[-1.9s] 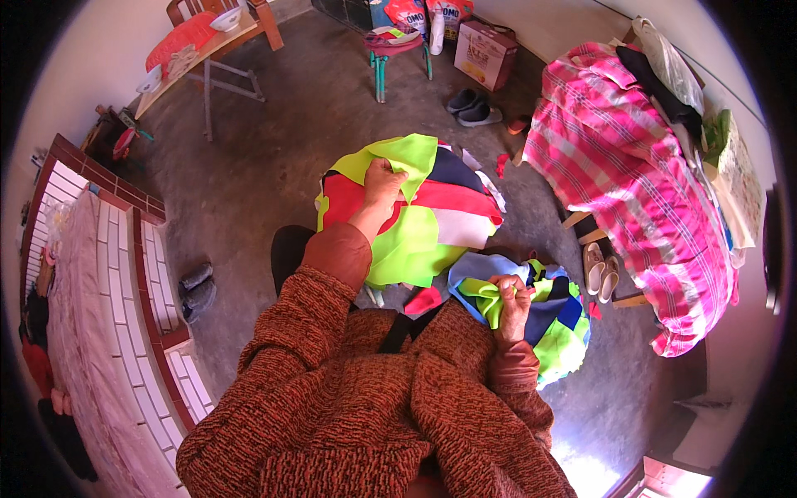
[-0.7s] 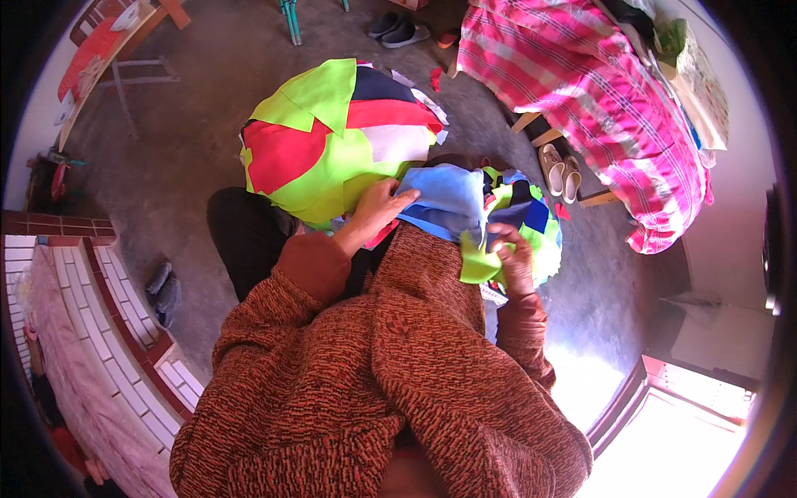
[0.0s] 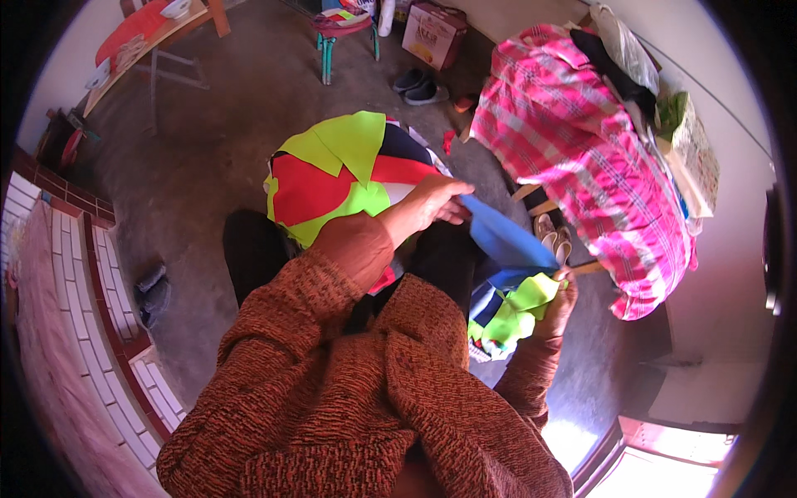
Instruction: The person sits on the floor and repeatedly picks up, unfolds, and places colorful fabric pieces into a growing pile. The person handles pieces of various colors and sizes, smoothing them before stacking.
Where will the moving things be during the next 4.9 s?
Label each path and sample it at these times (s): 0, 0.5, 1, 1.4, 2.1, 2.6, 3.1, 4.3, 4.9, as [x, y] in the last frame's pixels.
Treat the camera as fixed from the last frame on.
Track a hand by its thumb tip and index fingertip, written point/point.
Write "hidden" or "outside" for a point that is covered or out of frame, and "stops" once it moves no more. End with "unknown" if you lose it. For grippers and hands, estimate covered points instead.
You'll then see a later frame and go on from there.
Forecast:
large light blue fabric piece: [508, 239] [403, 78] [358, 168] [365, 158] [350, 146] [344, 181] [351, 182] [348, 174] [348, 175]
neon green triangular fabric piece: [533, 294] [479, 194] [398, 272] [418, 248] [450, 219] [424, 277] [440, 266] [430, 225] [453, 226]
left hand: [470, 185]/[470, 191] [350, 43]/[355, 34] [288, 166]/[293, 160] [302, 139]/[297, 133] [272, 146]/[269, 142] [274, 209]/[269, 198] [302, 207]/[294, 192] [373, 220]/[370, 187] [374, 219]/[373, 188]
right hand: [559, 271]/[556, 270] [502, 152]/[506, 149] [392, 240]/[398, 237] [418, 206]/[422, 208] [456, 184]/[462, 179] [422, 249]/[427, 241] [451, 239]/[453, 237] [443, 193]/[449, 194] [481, 189]/[473, 193]

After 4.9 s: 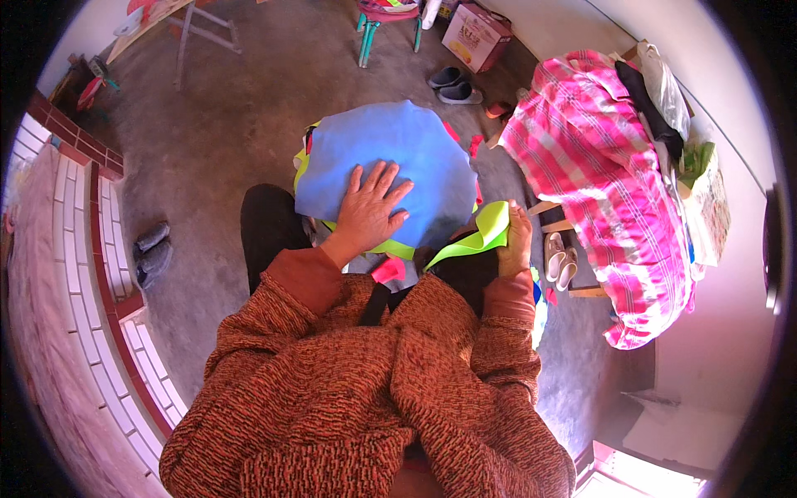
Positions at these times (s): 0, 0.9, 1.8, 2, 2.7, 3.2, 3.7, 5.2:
large light blue fabric piece: [386, 166] [433, 158] stops
neon green triangular fabric piece: [479, 233] [435, 212] [426, 196] stops
left hand: [405, 214]/[409, 183] [411, 210]/[418, 185] [418, 209]/[427, 176] [417, 211]/[426, 177] [407, 217]/[405, 187] [405, 215]/[405, 182] [408, 202]/[406, 174] [404, 202]/[404, 171]
right hand: [513, 201]/[503, 204] [475, 197]/[478, 189] [514, 261]/[511, 252] [490, 292]/[481, 288] [430, 316]/[433, 314] unknown

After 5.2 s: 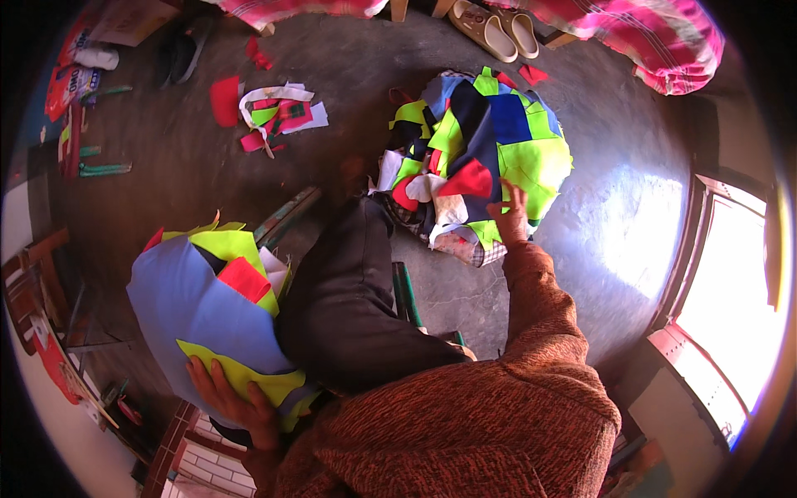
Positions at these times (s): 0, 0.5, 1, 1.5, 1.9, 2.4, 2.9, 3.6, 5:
dark navy fabric piece: [476, 134] [476, 134] [476, 134] [476, 134] [471, 121] [469, 121] [504, 147] [390, 397] [331, 384]
left hand: [247, 382]/[211, 360] [245, 384]/[209, 360] [244, 385]/[211, 360] [247, 383]/[211, 360] [247, 384]/[212, 360] [249, 376]/[216, 355] [252, 375]/[220, 354] [239, 355]/[207, 336] [323, 368]/[331, 337]
right hand: [490, 209]/[501, 181] [536, 180]/[563, 172] [507, 182]/[511, 154] [502, 181]/[509, 180] [467, 151]/[487, 144] [473, 140]/[481, 149] [521, 149]/[520, 143] [406, 347]/[392, 335] [359, 356]/[330, 328]

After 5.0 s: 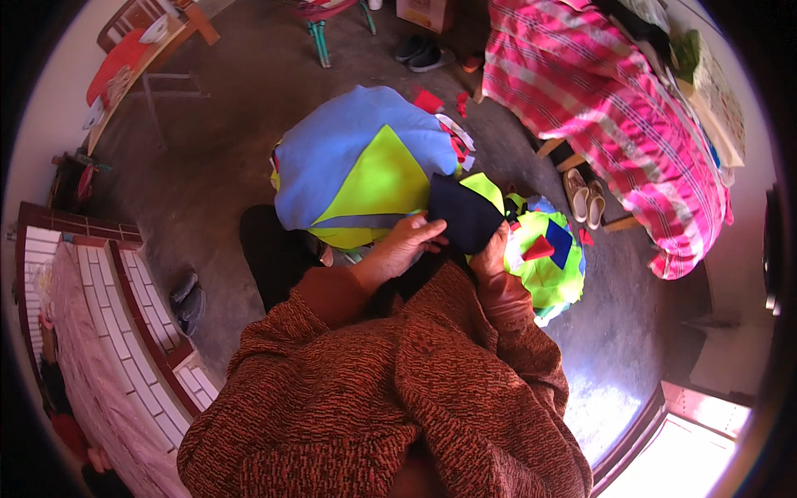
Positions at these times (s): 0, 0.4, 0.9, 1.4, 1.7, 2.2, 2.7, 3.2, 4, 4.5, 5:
dark navy fabric piece: [464, 213] [430, 218] [370, 136] [306, 15] [328, 140] [326, 155] [327, 159] [317, 153] stops
neon green fabric scrap: [483, 190] [482, 193] [487, 206] [487, 202] [486, 203] [487, 201] [486, 202] [486, 210] [397, 225] [399, 130] [388, 123]
neon green fabric scrap: hidden hidden [476, 251] [473, 248] [470, 249] [473, 246] [473, 249] [483, 264] [456, 275] stops
left hand: [440, 221]/[446, 220] [412, 205]/[427, 192] [320, 119]/[343, 103] [265, 2]/outside [294, 174]/[301, 160] [288, 187]/[293, 169] [289, 208]/[276, 202] [352, 226]/[345, 204] [383, 217]/[391, 191] [394, 135]/[391, 103] [371, 121]/[355, 103]
right hand: [484, 217]/[472, 201] [470, 215]/[477, 210] [493, 232]/[503, 233] [481, 231]/[492, 229] [480, 230]/[490, 231] [484, 228]/[493, 229] [483, 228]/[493, 228] [505, 234]/[505, 229] [491, 233]/[490, 223] [467, 234]/[470, 231] [466, 235]/[470, 229]

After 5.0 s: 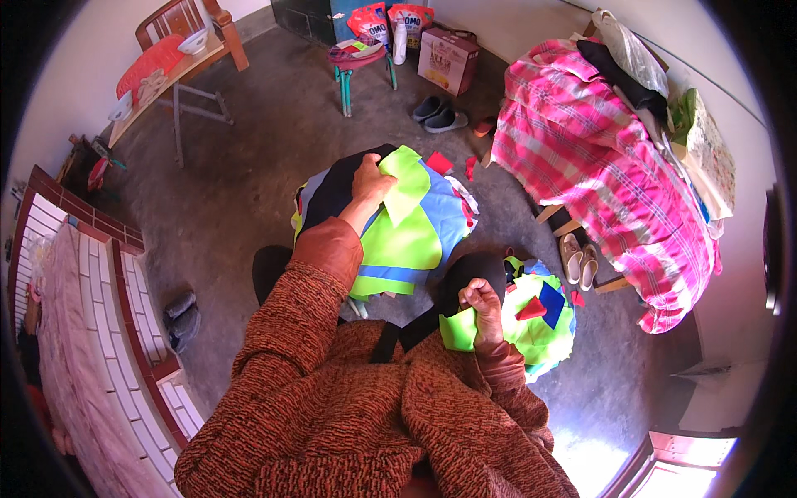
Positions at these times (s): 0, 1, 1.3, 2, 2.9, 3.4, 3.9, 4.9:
neon green fabric scrap: [405, 182] [388, 176] stops
neon green fabric scrap: [458, 330] [461, 324] [458, 307] [448, 185] [431, 204] [424, 201] stops
left hand: [390, 178]/[377, 159] [460, 326]/[452, 309] [447, 310]/[446, 309] [438, 183]/[437, 175] [433, 216]/[431, 190] [430, 230]/[428, 195] [425, 230]/[429, 196] unknown
right hand: [468, 291]/[473, 287] [482, 284]/[484, 279] [498, 279]/[490, 271] [475, 291]/[477, 283] [467, 290]/[468, 284] [508, 317]/[510, 314] [512, 334]/[527, 332] [536, 321]/[539, 319]

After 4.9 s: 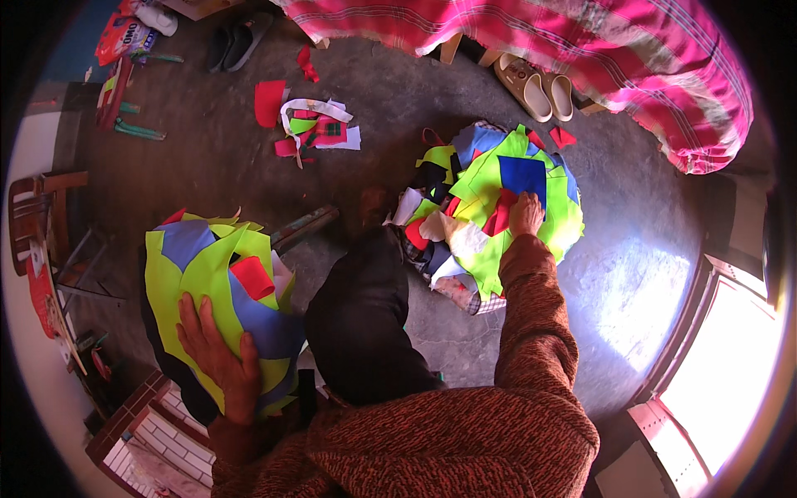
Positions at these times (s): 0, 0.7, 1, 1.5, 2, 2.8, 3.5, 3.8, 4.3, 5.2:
small red fabric scrap: [501, 212] [518, 191] [508, 201] [493, 214] [570, 267] [390, 430] [356, 427] [350, 433] [364, 411] [366, 405]
royal blue fabric square: [523, 178] [523, 170] [505, 186] hidden hidden hidden [367, 450] [363, 454] [379, 427] [384, 417]
neon green fabric piece: [488, 171] [491, 170] [490, 167] [501, 167] [569, 224] [367, 333] [350, 328] [330, 321] [187, 337] [225, 312]
neon green fabric piece: hidden hidden hidden hidden [532, 233] [355, 388] [329, 383] [328, 396] [325, 355] [325, 346]
right hand: [518, 203]/[522, 197] [526, 189]/[525, 177] [469, 196]/[487, 188] [502, 193]/[504, 197] [600, 243]/[585, 227] [389, 368]/[347, 330] [341, 384]/[325, 343] [331, 388]/[315, 348] [353, 358]/[340, 325] [359, 349]/[344, 317]

